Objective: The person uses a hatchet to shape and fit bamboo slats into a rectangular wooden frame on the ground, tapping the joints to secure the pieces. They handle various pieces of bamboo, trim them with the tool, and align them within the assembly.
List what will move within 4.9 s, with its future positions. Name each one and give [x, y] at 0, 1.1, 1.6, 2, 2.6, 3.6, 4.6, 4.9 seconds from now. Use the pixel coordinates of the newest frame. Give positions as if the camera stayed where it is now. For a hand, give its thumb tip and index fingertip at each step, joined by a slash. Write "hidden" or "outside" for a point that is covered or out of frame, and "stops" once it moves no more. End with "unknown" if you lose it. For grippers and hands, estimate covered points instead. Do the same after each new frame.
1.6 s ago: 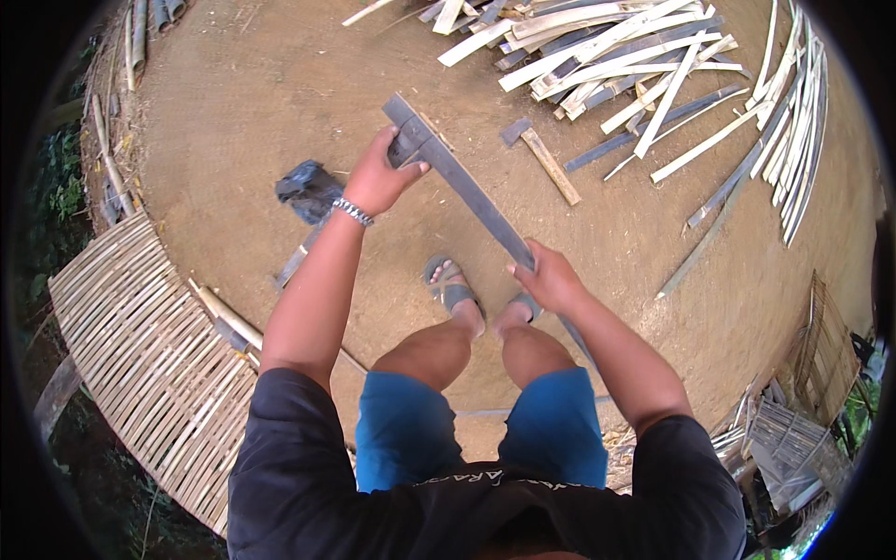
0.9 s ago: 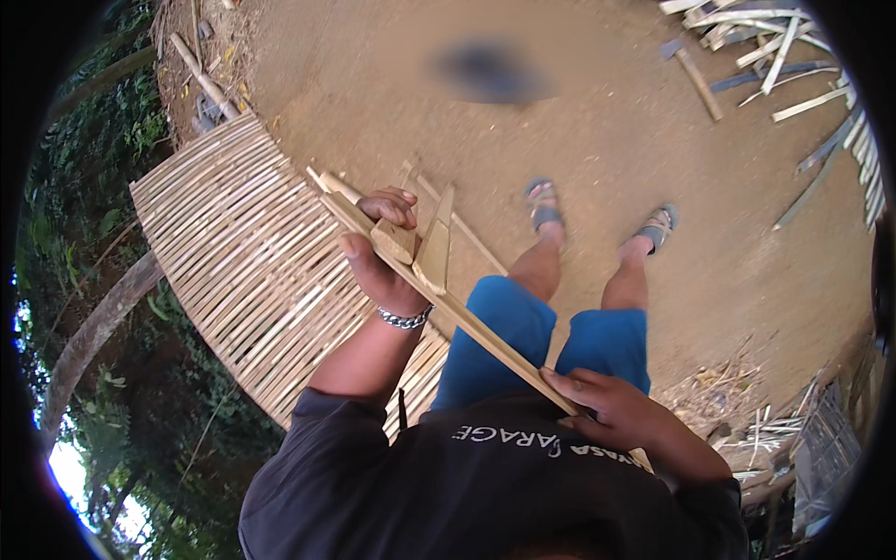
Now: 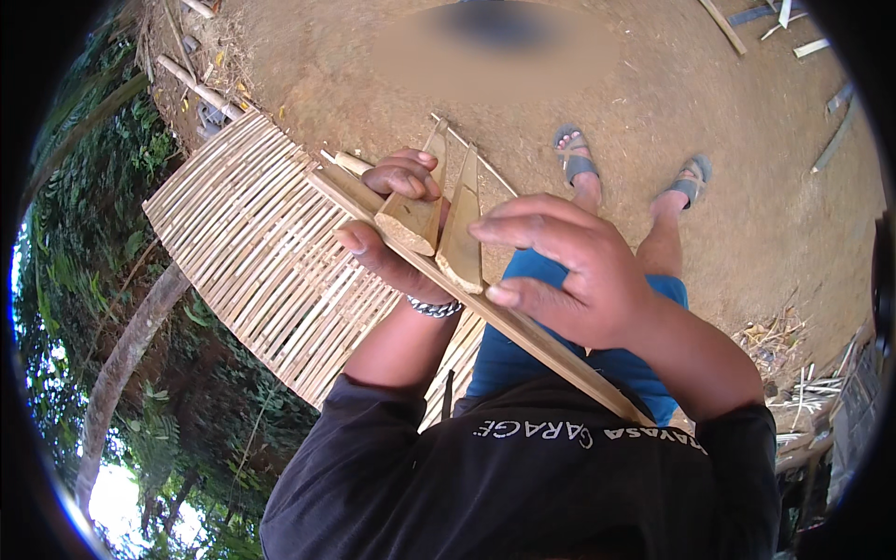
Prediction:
rectangular bamboo frame: [518, 330] [527, 292] [515, 279] [503, 282] [501, 298] [519, 332] [534, 301] [547, 292]
long bamboo slat: [462, 224] [482, 195] [486, 198] [481, 199] [477, 199] [493, 182] [576, 86] [578, 65]
left hand: [312, 252]/[401, 191] [377, 254]/[435, 165] [487, 231]/[449, 155] [472, 216]/[425, 173] [441, 203]/[417, 187] [502, 237]/[456, 230] [535, 242]/[475, 208] [544, 239]/[486, 203]
right hand: [500, 302]/[483, 234] [511, 274]/[509, 224] [522, 270]/[522, 224] [517, 274]/[516, 228] [507, 273]/[512, 232] [505, 234]/[491, 214] [663, 56]/[651, 65] [679, 10]/[668, 23]

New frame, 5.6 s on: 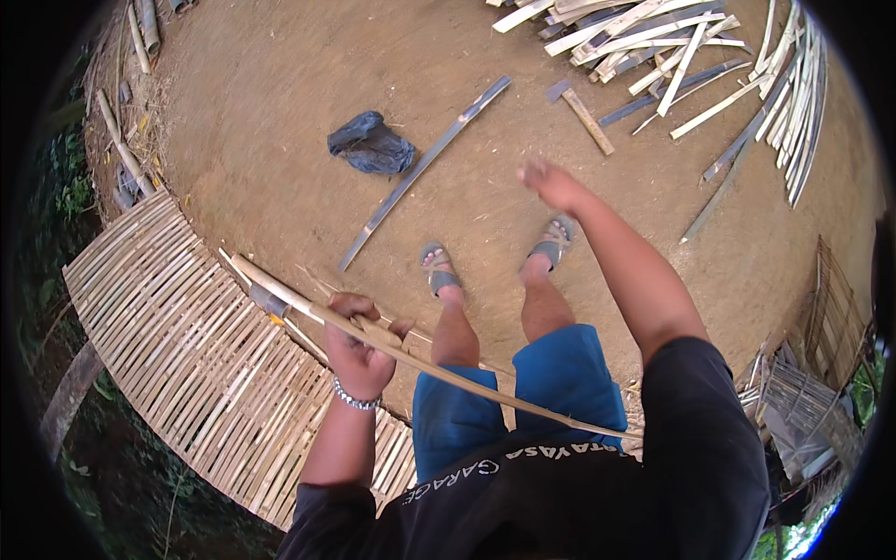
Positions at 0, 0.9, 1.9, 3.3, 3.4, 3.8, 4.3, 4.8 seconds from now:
rectangular bamboo frame: [469, 384] [518, 195] [520, 197] [388, 480] [384, 484] [377, 497] stops
hatchet with wooden handle: [581, 113] [581, 113] [575, 108] [485, 334] [457, 364] [418, 478] [426, 480] [412, 499]
left hand: [411, 323]/[366, 303] [488, 175]/[473, 158] [472, 159]/[457, 172] [326, 459]/[352, 407] [324, 466]/[352, 413] [301, 481]/[335, 432] [303, 484]/[337, 439] [298, 478]/[339, 439]
right hand: [517, 174]/[530, 163] [562, 254]/[563, 245] [582, 146]/[590, 140] [492, 482]/[478, 399] [487, 498]/[467, 421] [489, 550]/[458, 496] stops

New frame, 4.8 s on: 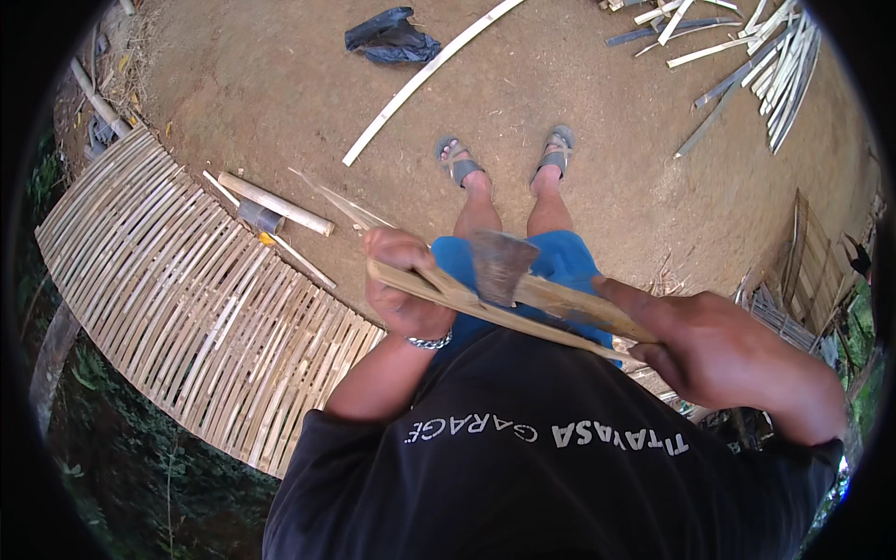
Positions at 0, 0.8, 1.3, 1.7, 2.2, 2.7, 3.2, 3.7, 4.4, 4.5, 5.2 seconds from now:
rectangular bamboo frame: [501, 318] [490, 288] [489, 288] [484, 284] [468, 272] [481, 219] [483, 209] [471, 218] [494, 228] stops
hatchet with wooden handle: [553, 297] [532, 174] [534, 159] [519, 130] [507, 84] [559, 36] [578, 42] [557, 71] [581, 68] [580, 72] [580, 34]
left hand: [382, 309]/[425, 260] [363, 291]/[414, 243] [342, 305]/[407, 249] [334, 295]/[400, 243] [313, 238]/[388, 217] [354, 172]/[400, 160] [367, 157]/[374, 135] [336, 172]/[342, 141] [335, 187]/[410, 160] [337, 186]/[412, 158] [332, 193]/[403, 167]
right hand: [658, 340]/[619, 265] [641, 277]/[597, 202] [620, 260]/[582, 201] [547, 274]/[527, 235] [476, 240]/[452, 194] [499, 212]/[476, 153] [500, 229]/[487, 167] [496, 229]/[480, 169] [541, 205]/[526, 184] [551, 206]/[537, 187] [578, 141]/[563, 127]

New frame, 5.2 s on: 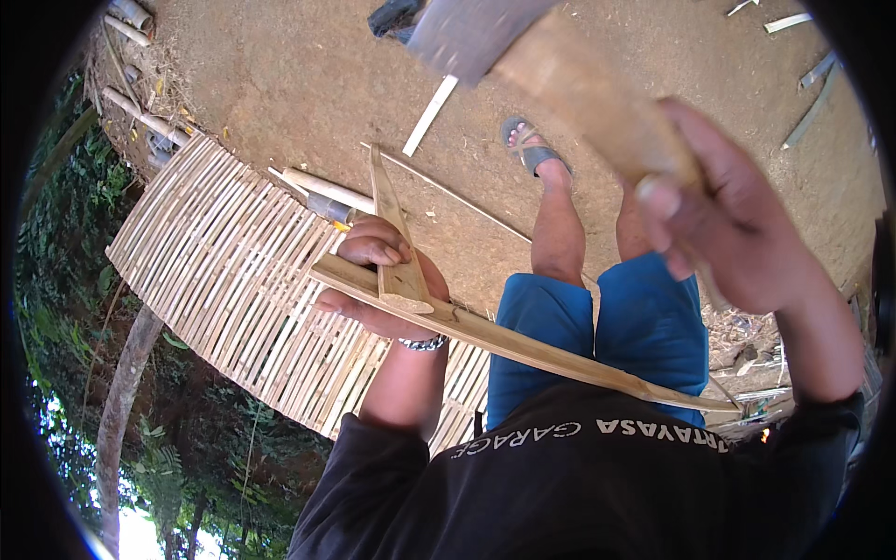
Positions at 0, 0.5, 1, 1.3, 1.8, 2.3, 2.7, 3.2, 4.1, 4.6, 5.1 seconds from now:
rectangular bamboo frame: [497, 339] [500, 342] [501, 339] [497, 342] [507, 331] [509, 325] [515, 314] [545, 228] [508, 50] [477, 64] [474, 50]
hatchet with wooden handle: [574, 91] [536, 293] [575, 237] [552, 313] [617, 189] [651, 184] [645, 183] [634, 203] [676, 40] [661, 14] outside
left hand: [303, 316]/[386, 261] [312, 310]/[393, 266] [328, 323]/[404, 272] [325, 323]/[403, 277] [330, 321]/[409, 267] [332, 319]/[409, 265] [341, 307]/[418, 254] [420, 163]/[482, 159] [555, 58]/[522, 37] [433, 169]/[411, 175] [449, 185]/[430, 186]
right hand: [625, 250]/[614, 200] [623, 294]/[607, 253] [639, 271]/[627, 240] [623, 316]/[608, 274] [645, 271]/[633, 263] [614, 308]/[614, 289] [620, 299]/[620, 277] [631, 322]/[645, 237] [665, 76]/[684, 68] [657, 36]/[672, 28] outside

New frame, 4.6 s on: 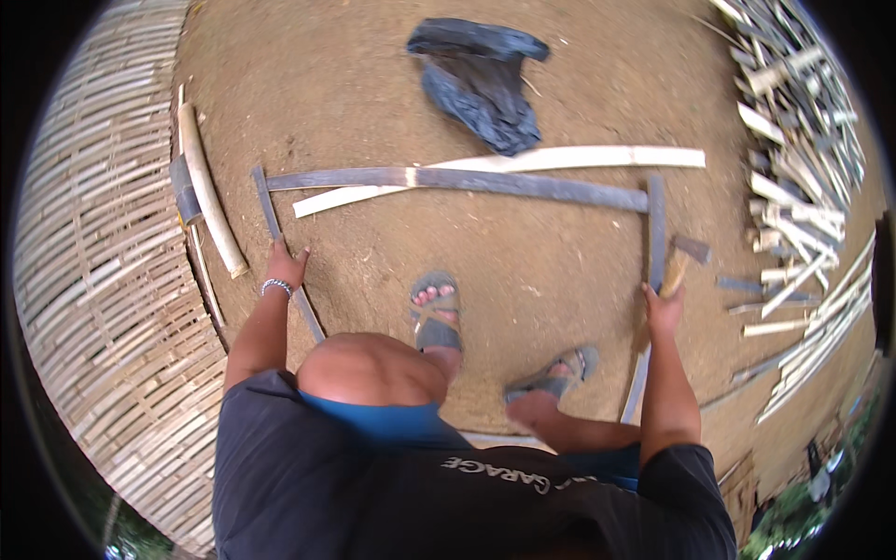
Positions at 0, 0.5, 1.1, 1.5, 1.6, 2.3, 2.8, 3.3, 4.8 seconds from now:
rectangular bamboo frame: [455, 179] [466, 161] [503, 177] [491, 175] [494, 176] [469, 172] [438, 178] [429, 180] [492, 172]
long bamboo slat: [490, 164] [490, 164] [490, 164] [490, 164] [490, 164] [490, 164] [447, 179] [453, 229] [529, 197]
hatchet with wooden handle: [675, 273] [704, 244] [718, 231] [710, 234] [692, 246] [624, 278] stops
left hand: [308, 251]/[280, 237] [313, 277]/[292, 262] [331, 324]/[308, 301] [337, 311]/[315, 296] [338, 303]/[317, 294] [317, 267]/[298, 261] [301, 281]/[283, 275] [300, 280]/[280, 274] [306, 275]/[290, 268]
right hand: [648, 284]/[668, 286] [682, 251]/[702, 260] [694, 234]/[714, 247] [686, 237]/[703, 248] [672, 254]/[685, 264] [541, 189]/[545, 160] [481, 183]/[473, 157] [465, 226]/[469, 215] [463, 225]/[452, 202]

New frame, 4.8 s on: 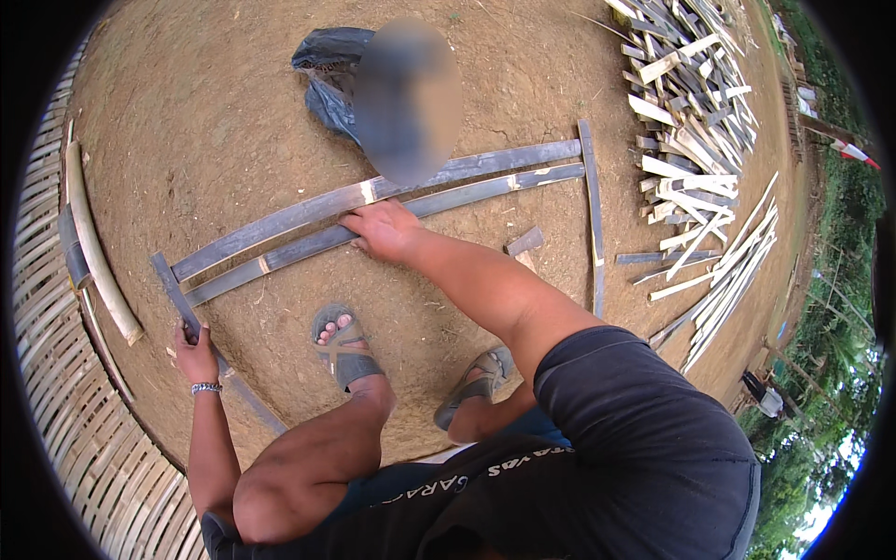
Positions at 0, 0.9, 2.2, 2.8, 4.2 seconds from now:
rectangular bamboo frame: [378, 188] [394, 170] [408, 171] [398, 170] [481, 149]
long bamboo slat: [420, 209] [441, 194] [486, 174] [486, 172] [552, 167]
left hand: [203, 325]/[185, 320] [338, 258]/[346, 223] [480, 190]/[488, 166] [480, 190]/[487, 166] [546, 190]/[572, 142]
right hand: [357, 247]/[343, 224] [583, 243]/[599, 229] [580, 238]/[593, 226] [577, 238]/[589, 227] [572, 168]/[578, 155]

